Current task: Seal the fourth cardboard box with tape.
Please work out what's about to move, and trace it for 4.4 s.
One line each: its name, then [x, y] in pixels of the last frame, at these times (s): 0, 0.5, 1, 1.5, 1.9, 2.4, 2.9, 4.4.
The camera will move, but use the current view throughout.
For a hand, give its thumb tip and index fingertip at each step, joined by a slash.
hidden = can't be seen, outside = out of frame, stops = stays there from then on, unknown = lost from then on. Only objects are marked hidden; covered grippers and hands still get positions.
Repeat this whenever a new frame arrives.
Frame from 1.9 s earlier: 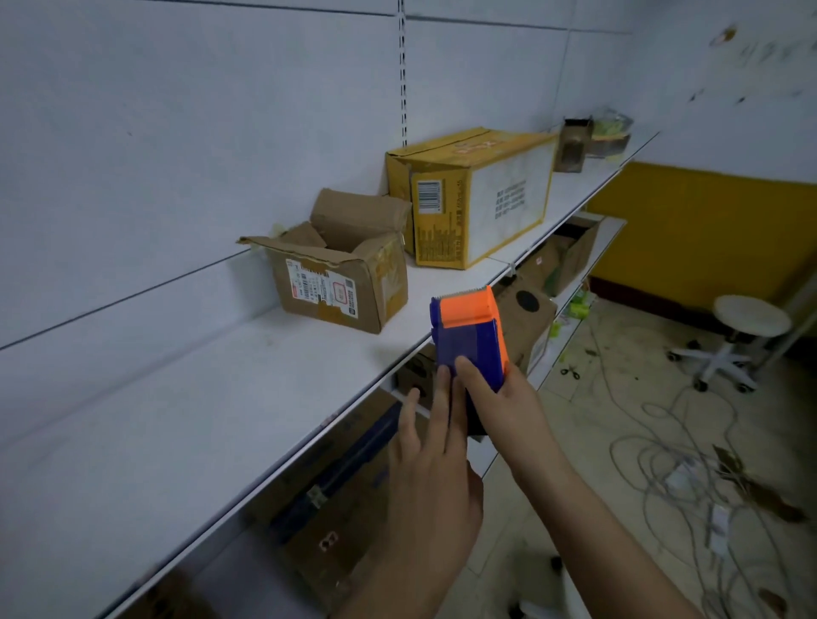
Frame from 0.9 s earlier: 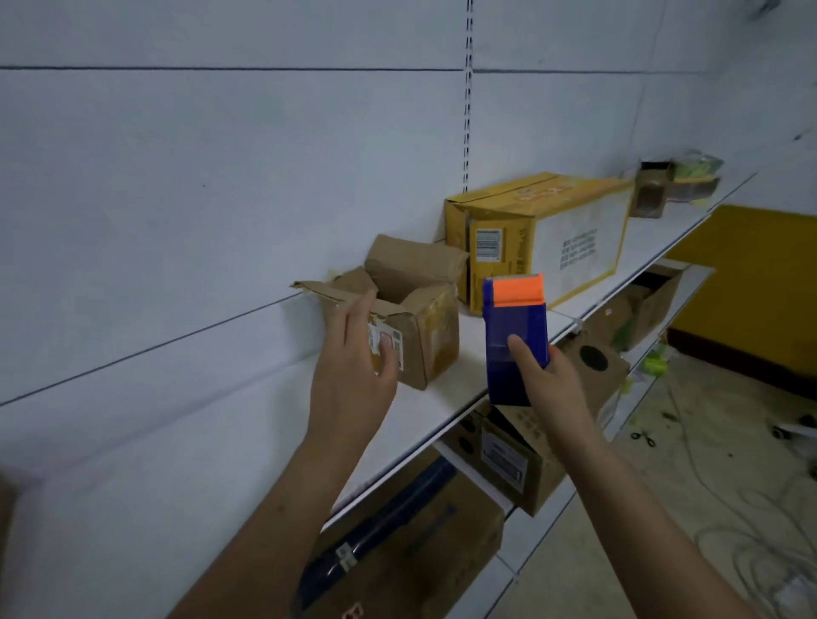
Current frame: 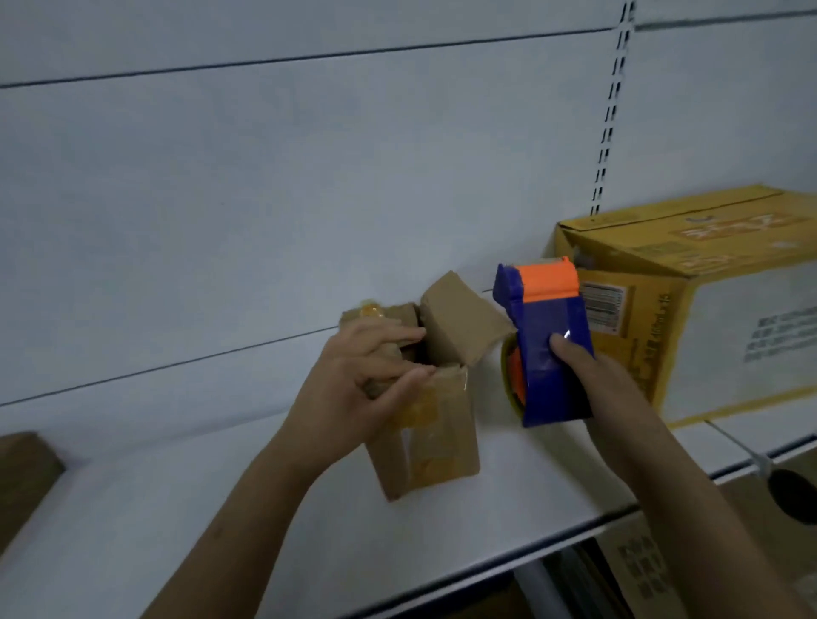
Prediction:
blue and orange tape dispenser: [546, 342] [460, 310] [429, 251] [482, 271] [531, 291] [476, 295] [427, 299] [457, 327]
small brown cardboard box: [419, 398] [398, 410] [395, 406] [407, 389] [410, 406] [421, 422] stops
left hand: [424, 367]/[436, 365] [380, 354]/[374, 311] [410, 397]/[371, 337] [473, 414]/[400, 388] [343, 453]/[359, 380] [362, 368]/[370, 372] [362, 308]/[314, 221] [284, 373]/[292, 385]
right hand: [540, 337]/[532, 340] [475, 297]/[450, 316] [450, 234]/[417, 252] [503, 257]/[477, 259] [556, 259]/[522, 268] [487, 251]/[467, 276] [435, 236]/[409, 288] [402, 309]/[462, 325]

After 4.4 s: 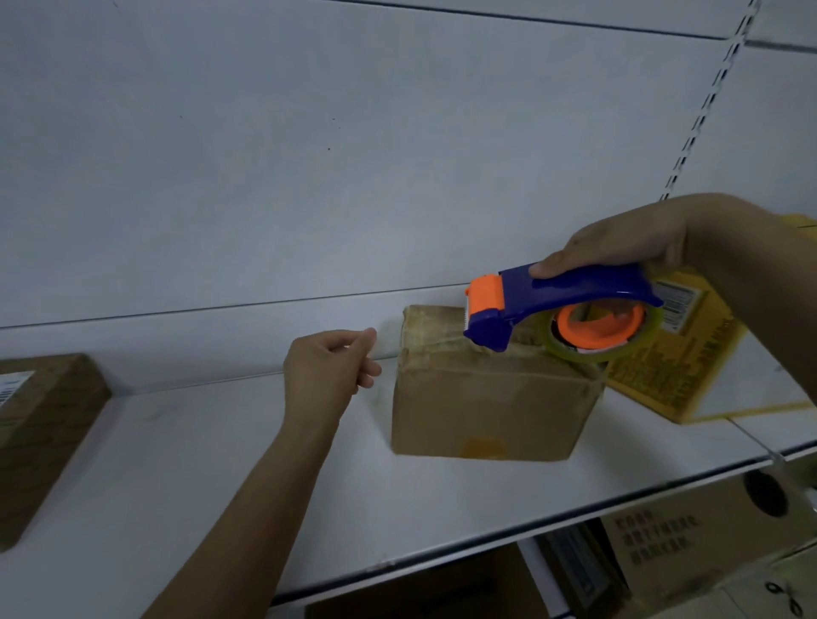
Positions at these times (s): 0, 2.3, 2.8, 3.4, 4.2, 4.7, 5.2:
blue and orange tape dispenser: [564, 306] [663, 355] [663, 377] [719, 438] [606, 441] [636, 431] [620, 394]
small brown cardboard box: [492, 389] [494, 389] [490, 390] [487, 394] [433, 372] [434, 371] [444, 380]
left hand: [368, 328]/[373, 341] [530, 339]/[508, 302] [533, 337]/[505, 332] [522, 353]/[508, 339] [516, 349]/[524, 308] [507, 378]/[526, 325] [533, 363]/[530, 304]
right hand: [525, 282]/[555, 306] [640, 321]/[648, 341] [664, 349]/[656, 386] [746, 424]/[730, 468] [584, 417]/[604, 450] [585, 405]/[645, 437] [619, 399]/[651, 413]

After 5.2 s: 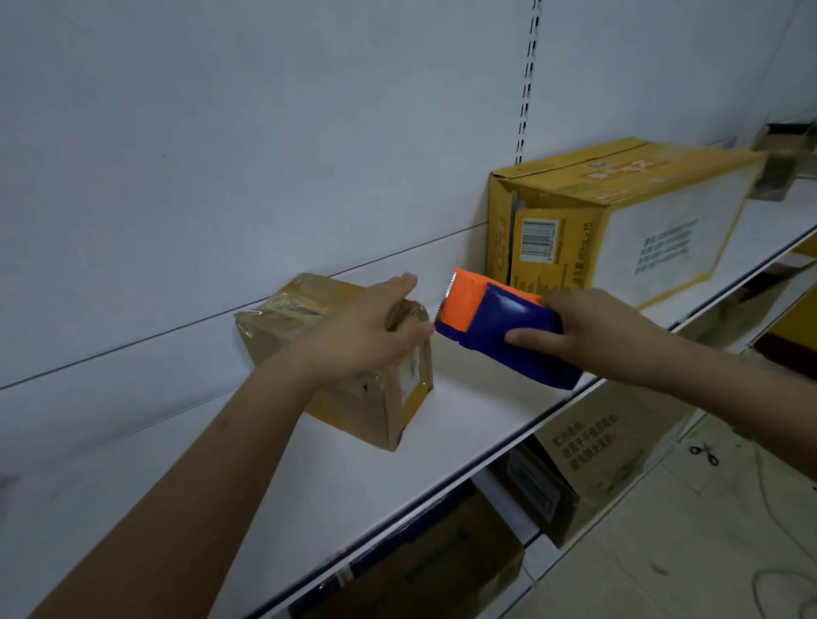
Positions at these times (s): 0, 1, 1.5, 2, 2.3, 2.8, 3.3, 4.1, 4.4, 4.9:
blue and orange tape dispenser: [508, 327] [530, 301] [532, 321] [522, 318] [525, 321] [508, 324] [502, 328] [514, 313] [500, 303] [486, 258]
left hand: [429, 321]/[418, 268] [445, 339]/[466, 299] [461, 355]/[477, 323] [454, 347]/[453, 324] [450, 352]/[447, 336] [414, 306]/[422, 298] [391, 328]/[402, 288] [337, 341]/[325, 324] [341, 348]/[325, 334] [373, 343]/[353, 337]
right hand: [505, 332]/[538, 336] [524, 333]/[546, 285] [528, 357]/[547, 312] [518, 357]/[545, 315] [520, 359]/[548, 315] [508, 368]/[537, 320] [520, 376]/[534, 307] [526, 304]/[547, 307] [501, 297]/[523, 306] [484, 253]/[482, 264]

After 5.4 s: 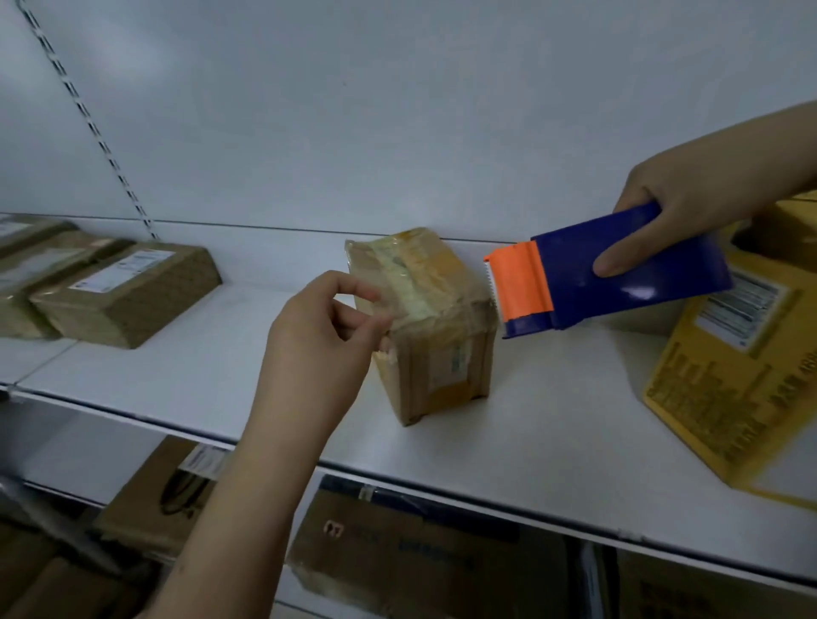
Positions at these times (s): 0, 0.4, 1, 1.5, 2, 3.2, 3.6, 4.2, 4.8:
blue and orange tape dispenser: [605, 272] [583, 283] [569, 293] [569, 295] [514, 321] [478, 342] [450, 346] [504, 360] [469, 324]
small brown cardboard box: [425, 323] [425, 323] [425, 323] [427, 323] [385, 316] [360, 303] [359, 303] [359, 301] [367, 302]
left hand: [387, 310]/[381, 301] [390, 319]/[378, 310] [389, 318]/[347, 287] [426, 293]/[427, 275] [381, 312]/[394, 290] [350, 307]/[352, 293] [348, 305]/[351, 300] [343, 323]/[343, 306] [399, 315]/[367, 301]
right hand: [592, 264]/[627, 278] [570, 275]/[606, 288] [567, 288]/[596, 301] [557, 296]/[591, 303] [503, 317]/[547, 329] [447, 325]/[514, 360] [407, 322]/[496, 346] [482, 337]/[535, 369] [456, 310]/[509, 348]

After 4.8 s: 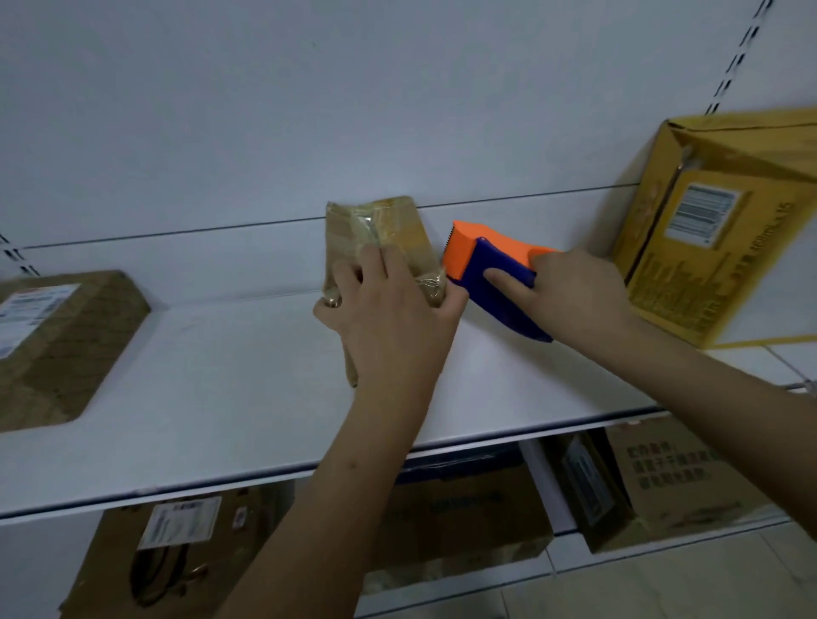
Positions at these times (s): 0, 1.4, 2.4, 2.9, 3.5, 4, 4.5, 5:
blue and orange tape dispenser: [504, 277] [587, 264] [574, 275] [590, 275] [589, 268] [637, 278] [624, 273] [612, 269]
small brown cardboard box: [383, 283] [449, 298] stops
left hand: [446, 283]/[398, 279] [409, 209]/[422, 263] [476, 265]/[477, 211] [555, 243]/[561, 236] [509, 241]/[515, 233] [369, 262]/[377, 261] [345, 274]/[352, 275] [389, 281]/[390, 282]
right hand: [491, 267]/[546, 289] [555, 293]/[574, 260] [555, 318]/[573, 305] [558, 314]/[566, 287] [606, 324]/[641, 289] [659, 304]/[654, 292] unknown

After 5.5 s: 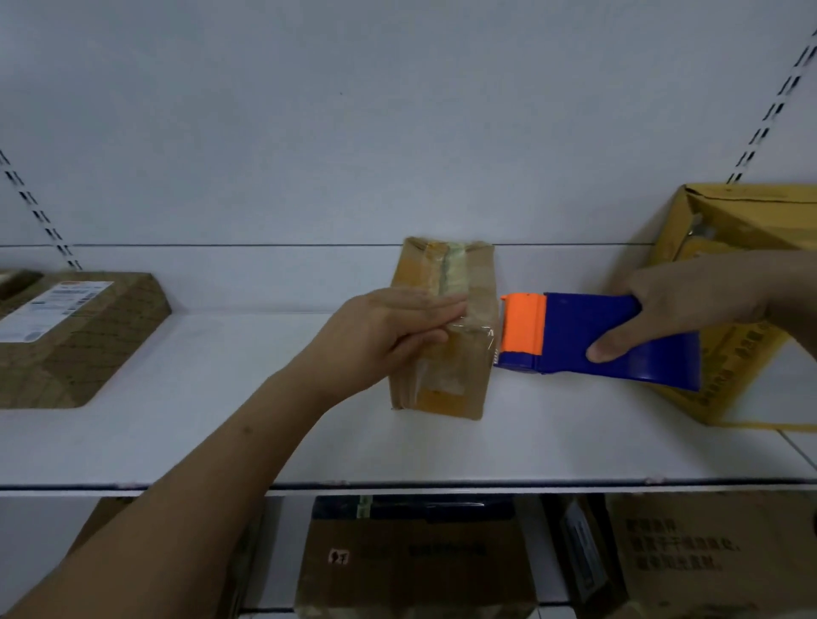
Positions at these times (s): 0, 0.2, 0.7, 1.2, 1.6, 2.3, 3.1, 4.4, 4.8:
blue and orange tape dispenser: [595, 337] [600, 343] [617, 357] [650, 358] [568, 349] [552, 349] [609, 369] [673, 402] [664, 384]
small brown cardboard box: [444, 327] [447, 326] [438, 324] [444, 321] [442, 317] [440, 316] [473, 323] stops
left hand: [445, 329]/[463, 303] [465, 315]/[492, 270] [497, 298]/[491, 263] [509, 306]/[492, 273] [519, 323]/[492, 271] [516, 286]/[502, 253] [489, 326]/[483, 259] [534, 303]/[540, 297] [586, 407]/[613, 360]
right hand: [587, 357]/[602, 352] [590, 361]/[609, 357] [613, 372]/[623, 370] [632, 370]/[663, 377] [537, 347]/[599, 363] [523, 350]/[572, 373] [576, 402]/[624, 400] [640, 439]/[721, 471] [660, 383]/[658, 402]

